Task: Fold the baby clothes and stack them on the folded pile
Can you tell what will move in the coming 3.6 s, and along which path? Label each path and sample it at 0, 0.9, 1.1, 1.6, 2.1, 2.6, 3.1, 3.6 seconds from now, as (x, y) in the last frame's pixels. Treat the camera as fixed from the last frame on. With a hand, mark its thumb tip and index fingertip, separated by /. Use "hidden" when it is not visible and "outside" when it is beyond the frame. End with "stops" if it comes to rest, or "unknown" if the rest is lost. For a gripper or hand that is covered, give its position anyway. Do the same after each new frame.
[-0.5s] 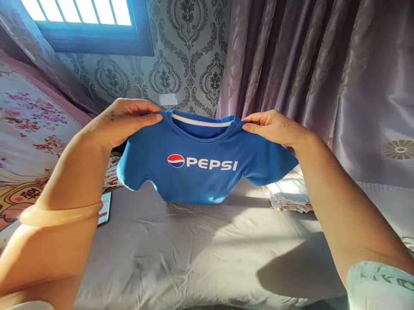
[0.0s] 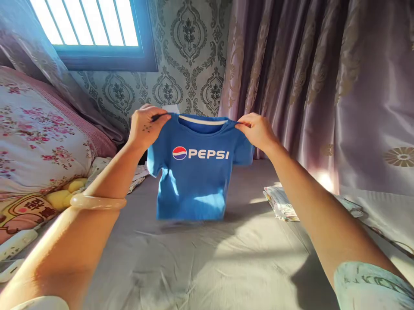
blue Pepsi T-shirt: (197, 170) (198, 163) (203, 166) (203, 165) (200, 164) (195, 181) (204, 218) (203, 218)
left hand: (170, 116)/(169, 116) (173, 122)/(174, 121) (179, 129)/(179, 130) (176, 134)/(178, 131) (169, 131)/(170, 125) (155, 112)/(157, 110) (183, 173)/(184, 173) (186, 173)/(184, 174)
right hand: (234, 124)/(233, 125) (232, 126)/(229, 128) (231, 130)/(227, 132) (230, 133)/(227, 133) (236, 129)/(234, 128) (235, 117)/(233, 119) (221, 173)/(220, 175) (219, 174)/(217, 175)

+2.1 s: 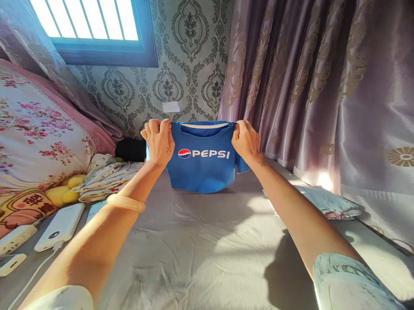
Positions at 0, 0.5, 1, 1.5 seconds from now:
blue Pepsi T-shirt: (201, 162) (195, 178) (204, 215) (203, 215)
left hand: (170, 128)/(171, 122) (156, 108)/(158, 106) (183, 171)/(184, 170) (186, 171)/(184, 172)
right hand: (238, 127)/(235, 125) (237, 114)/(235, 117) (221, 171)/(220, 173) (220, 172)/(217, 173)

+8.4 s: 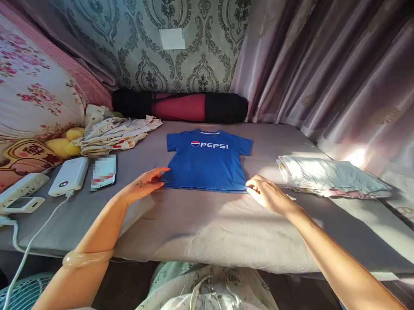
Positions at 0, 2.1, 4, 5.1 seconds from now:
left hand: (168, 183)/(170, 170) (192, 168)/(193, 168) (213, 174)/(210, 165) (217, 174)/(213, 164)

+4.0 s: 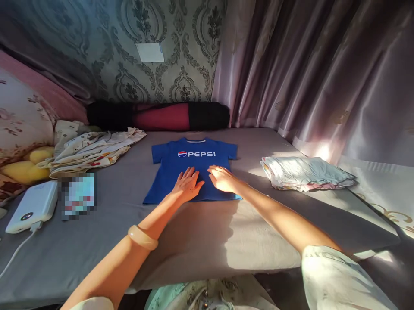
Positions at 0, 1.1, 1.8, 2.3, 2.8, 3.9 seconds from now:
left hand: (202, 182)/(199, 174) (206, 182)/(201, 172) (191, 176)/(179, 168) (192, 176)/(184, 168) (189, 173)/(180, 166) (191, 176)/(182, 168)

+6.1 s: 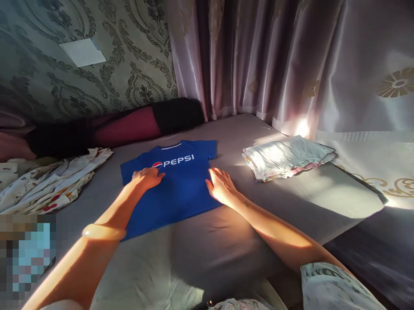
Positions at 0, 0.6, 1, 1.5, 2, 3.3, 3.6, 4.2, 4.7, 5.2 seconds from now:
blue Pepsi T-shirt: (175, 183) (169, 182) (168, 183) (174, 181) (170, 182) (163, 184) stops
left hand: (165, 172)/(159, 180) (219, 149)/(212, 147) (214, 148)/(215, 146) (197, 137)/(196, 138) unknown
right hand: (209, 180)/(208, 172) (212, 182)/(216, 185) (211, 188)/(214, 190) (211, 189)/(210, 189) (199, 201)/(194, 195) (203, 204)/(204, 209) (201, 196)/(208, 203) (189, 159)/(192, 153) (185, 147)/(190, 142) (191, 147)/(192, 141)

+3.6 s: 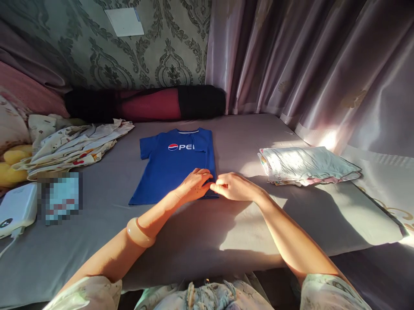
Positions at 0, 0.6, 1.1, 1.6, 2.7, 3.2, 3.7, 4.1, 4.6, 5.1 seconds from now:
blue Pepsi T-shirt: (178, 164) (177, 163) (177, 163) (177, 163) (187, 169) (188, 166) (188, 167) (186, 167) (182, 169) (181, 167)
left hand: (211, 184)/(215, 181) (214, 189)/(214, 174) (215, 188)/(214, 174) (202, 162)/(203, 160) (194, 135)/(194, 134) (203, 141)/(206, 140) (200, 142)/(201, 139) (202, 150)/(201, 144) (195, 147)/(196, 145) (190, 147)/(192, 142)
right hand: (213, 183)/(217, 192) (205, 147)/(208, 143) (202, 136)/(207, 132) (208, 137)/(209, 131) (208, 137)/(207, 134) (210, 139)/(207, 134) (210, 134)/(209, 129) (201, 139)/(204, 135) (195, 136)/(199, 130) (199, 131)/(199, 128)

